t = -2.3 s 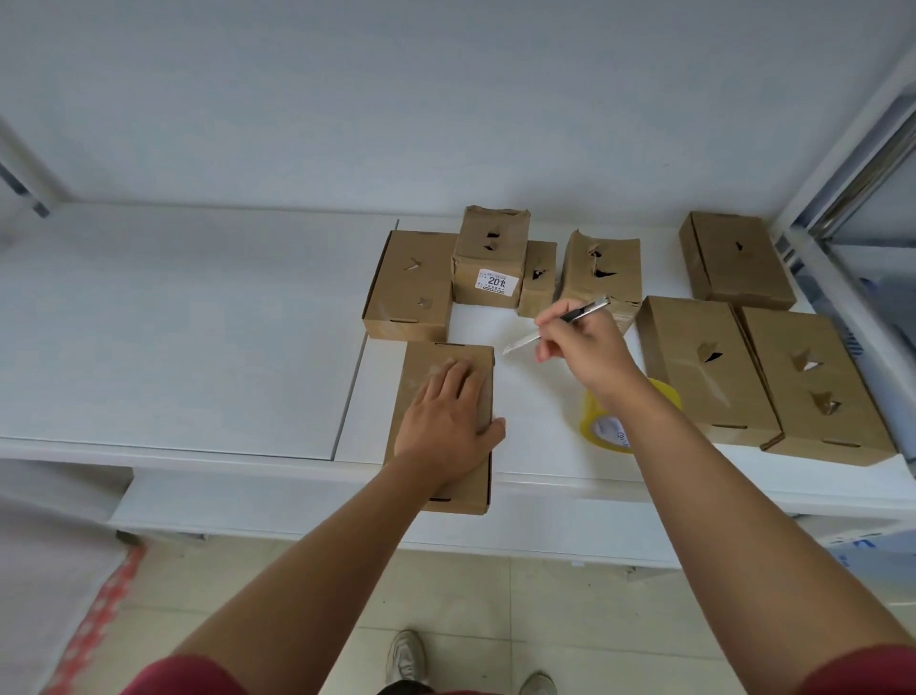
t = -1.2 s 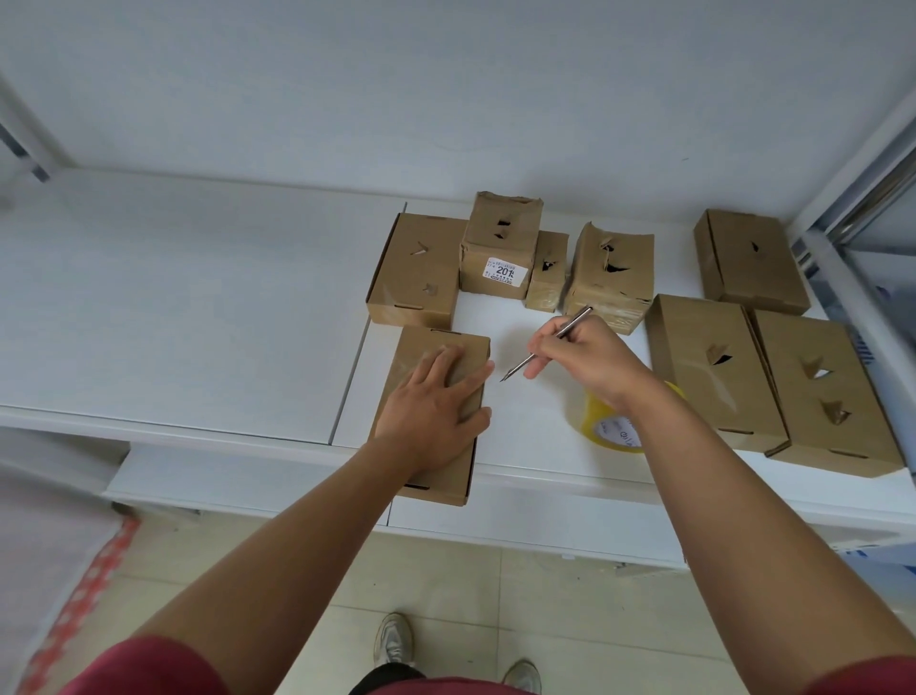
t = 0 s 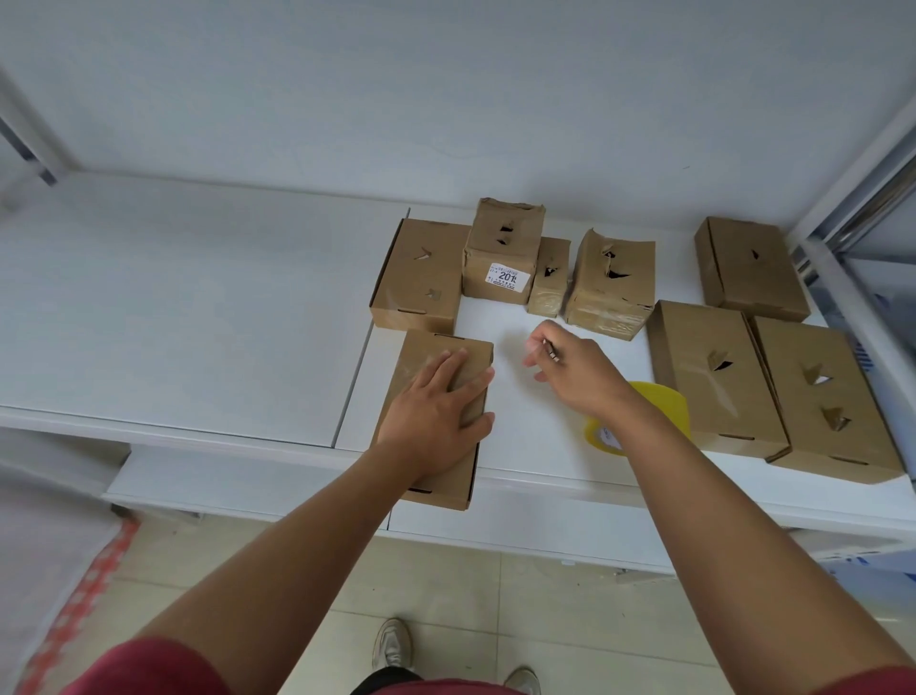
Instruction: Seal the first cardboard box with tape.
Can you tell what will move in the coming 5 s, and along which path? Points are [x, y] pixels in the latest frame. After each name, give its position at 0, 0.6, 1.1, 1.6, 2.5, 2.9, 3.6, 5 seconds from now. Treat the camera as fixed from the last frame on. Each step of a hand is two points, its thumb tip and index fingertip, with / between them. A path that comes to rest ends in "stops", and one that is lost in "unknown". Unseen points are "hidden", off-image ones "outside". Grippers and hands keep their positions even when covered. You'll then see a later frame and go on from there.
flat cardboard box with white shipping label: [434, 418] [399, 413] [400, 412] [396, 410] [396, 410] [401, 418] [391, 384] [393, 384]
slim metal utility knife: [550, 348] [587, 350] [554, 343] [564, 342] [533, 346] [518, 341] [542, 360] [542, 360]
left hand: [488, 410]/[488, 364] [453, 394]/[450, 356] [452, 396]/[442, 392] [527, 377]/[541, 353] [523, 421]/[494, 384] [435, 363]/[405, 339] [398, 386]/[403, 346] [331, 346]/[340, 319]
right hand: [528, 345]/[531, 353] [577, 369]/[580, 356] [540, 372]/[543, 354] [552, 368]/[552, 352] [524, 333]/[534, 321] [545, 355]/[533, 347] [439, 362]/[457, 352] [358, 321]/[396, 330]

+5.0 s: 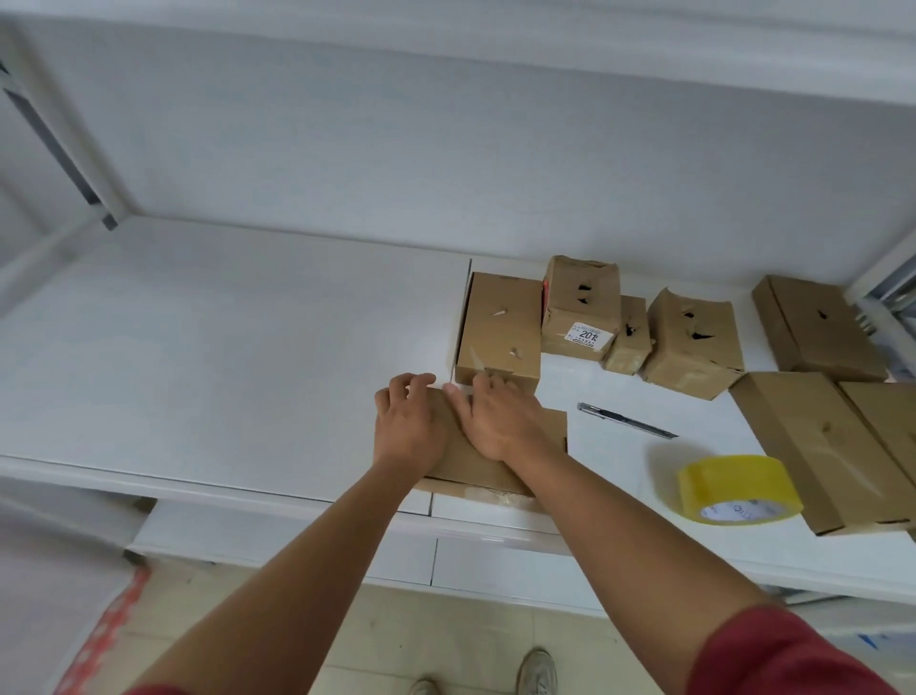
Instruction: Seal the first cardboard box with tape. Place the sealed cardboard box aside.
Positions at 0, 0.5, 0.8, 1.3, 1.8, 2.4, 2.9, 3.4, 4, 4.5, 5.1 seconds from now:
flat cardboard box with white shipping label: [479, 444] [481, 447] [483, 446] [480, 448] [482, 442] [270, 322] [168, 301] [116, 268] [92, 269] [109, 276] [109, 276]
left hand: [423, 407]/[427, 377] [432, 403]/[426, 384] [432, 396]/[427, 386] [433, 394]/[422, 380] [428, 391]/[401, 410] [212, 345]/[201, 361] [126, 317]/[106, 339] [71, 285]/[49, 314] [95, 285]/[62, 289] [349, 343]/[344, 362] [464, 363]/[456, 354]
right hand: [453, 382]/[479, 387] [468, 386]/[485, 407] [462, 372]/[478, 399] [455, 390]/[478, 395] [547, 432]/[556, 452] [298, 360]/[326, 332] [164, 325]/[190, 312] [108, 294]/[115, 294] [143, 300]/[182, 294] [399, 363]/[407, 351] [515, 364]/[553, 364]

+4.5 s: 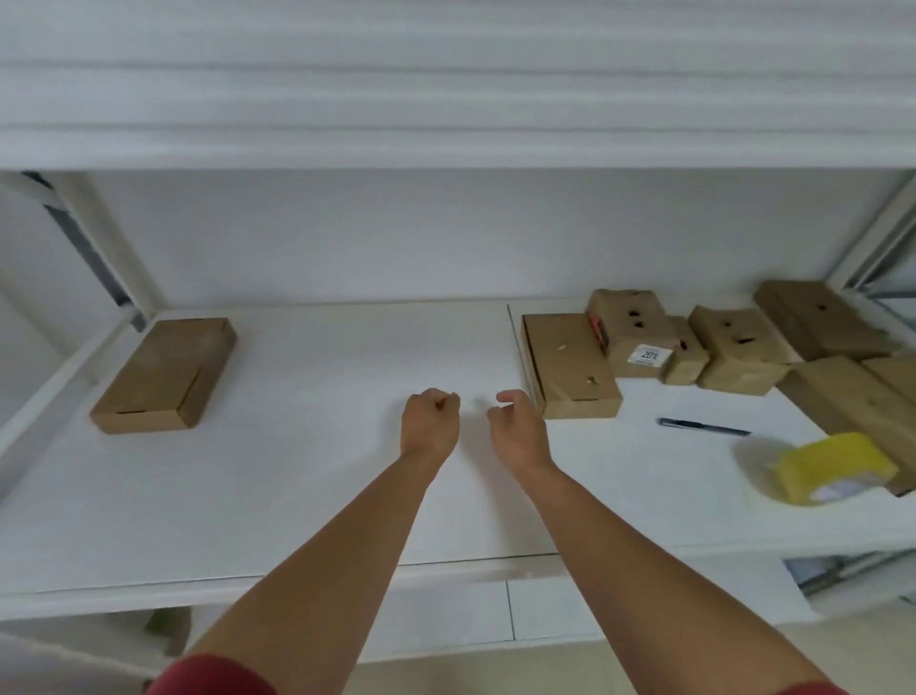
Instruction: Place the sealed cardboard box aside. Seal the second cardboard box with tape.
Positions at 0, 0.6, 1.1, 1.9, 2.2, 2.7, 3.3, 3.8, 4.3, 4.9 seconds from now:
flat cardboard box with white shipping label: [165, 374] [165, 374] [165, 374] [199, 344] [237, 375] [223, 373] stops
flat cardboard box with two small punctures: [570, 364] [570, 364] [570, 364] [570, 364] [570, 364] [570, 364] [569, 361] [531, 406] [602, 473] [647, 450]
left hand: [449, 399]/[453, 418] [553, 399]/[533, 393] [355, 402]/[340, 397] [158, 390]/[135, 353] [227, 437]/[226, 399] [278, 399]/[270, 376] [542, 382]/[533, 382] [475, 400]/[461, 398] [529, 420]/[528, 423] [558, 429]/[532, 427]
right hand: [497, 410]/[497, 398] [602, 392]/[628, 387] [407, 397]/[423, 374] [210, 372]/[200, 392] [235, 390]/[235, 395] [321, 371]/[314, 372] [605, 378]/[617, 384] [611, 382]/[603, 388] [648, 443]/[646, 433] [785, 406]/[767, 393]

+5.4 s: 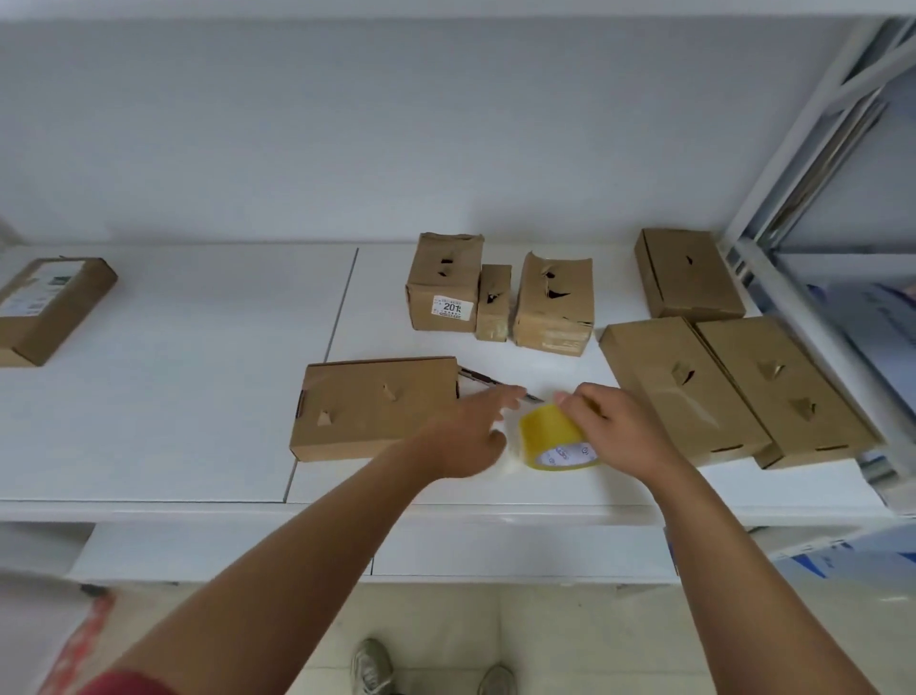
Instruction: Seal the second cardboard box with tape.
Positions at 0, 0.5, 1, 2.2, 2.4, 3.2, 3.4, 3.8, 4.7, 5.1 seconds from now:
slim metal utility knife: [497, 383] [497, 383] [497, 383] [497, 383] [497, 383] [497, 383] [495, 383] [494, 332] [478, 347] [477, 352]
yellowish roll of clear tape: [561, 434] [549, 438] [547, 440] [574, 429] [577, 435] [592, 420] stops
left hand: [493, 434]/[518, 397] [501, 456]/[528, 432] [493, 451]/[494, 452] [414, 391]/[421, 401] [403, 388]/[406, 398] [401, 405]/[408, 413] [396, 407]/[401, 414] stops
right hand: [558, 393]/[591, 426] [552, 393]/[587, 423] [552, 392]/[585, 427] [558, 401]/[585, 413] [558, 393]/[589, 418] [467, 356]/[497, 356] [479, 379]/[494, 375] [486, 315]/[488, 316] [471, 327]/[474, 332] [472, 337]/[473, 332]

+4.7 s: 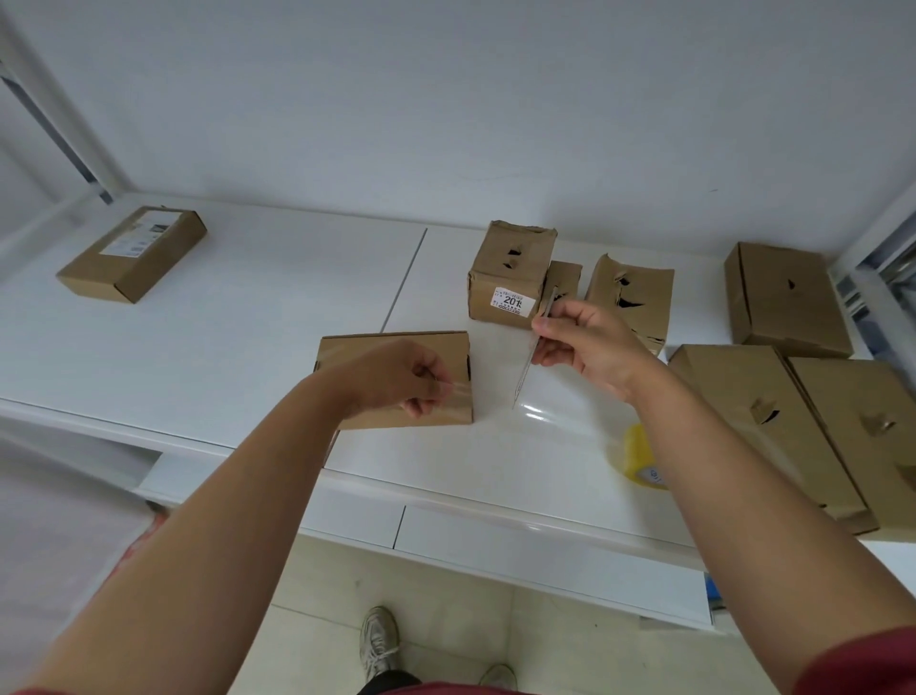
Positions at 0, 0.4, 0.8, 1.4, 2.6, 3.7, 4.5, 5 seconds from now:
slim metal utility knife: [535, 347] [534, 352] [538, 345] [546, 342] [560, 382] [556, 401] stops
strip of clear tape: hidden hidden hidden [480, 393] [467, 389] [450, 354] [431, 371] [370, 334]
left hand: [443, 392]/[444, 396] [443, 393]/[443, 398] [442, 394]/[443, 400] [445, 390]/[441, 399] [448, 388]/[444, 400] [415, 363]/[419, 368] [391, 372]/[393, 376] [342, 338]/[349, 318]
right hand: [531, 325]/[534, 331] [530, 335]/[533, 330] [535, 333]/[537, 330] [543, 319]/[545, 321] [529, 380]/[544, 377] [533, 416]/[531, 420] [490, 417]/[506, 409] [401, 331]/[393, 332]

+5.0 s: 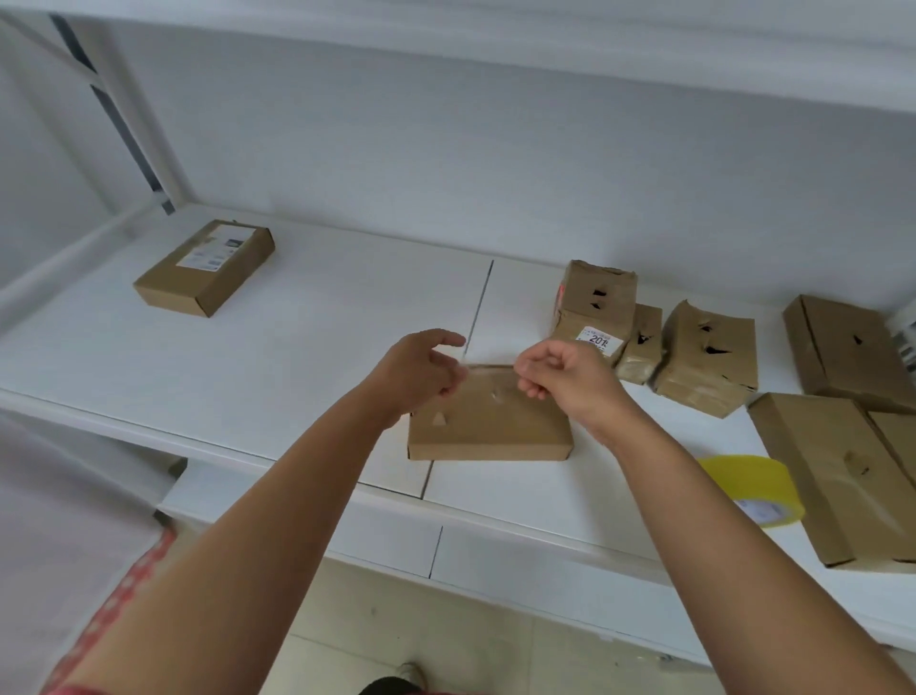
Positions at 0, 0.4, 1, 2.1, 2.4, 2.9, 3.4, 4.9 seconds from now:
flat cardboard box with two small punctures: [490, 413] [490, 413] [484, 415] [481, 412] [471, 412] [471, 412] [471, 412] [469, 404]
strip of clear tape: [490, 370] [492, 348] [475, 396] [473, 374] [484, 361] [486, 359] [467, 366] [464, 396]
left hand: [461, 373]/[465, 352] [463, 351]/[457, 347] [436, 410]/[445, 379] [440, 362]/[440, 349] [443, 310]/[495, 362] [463, 360]/[475, 349] [431, 353]/[436, 347] [421, 388]/[428, 372]
right hand: [520, 369]/[516, 370] [527, 344]/[525, 349] [506, 392]/[520, 346] [497, 366]/[520, 327] [499, 354]/[500, 359] [507, 350]/[508, 355] [511, 369]/[510, 369] [496, 397]/[511, 387]

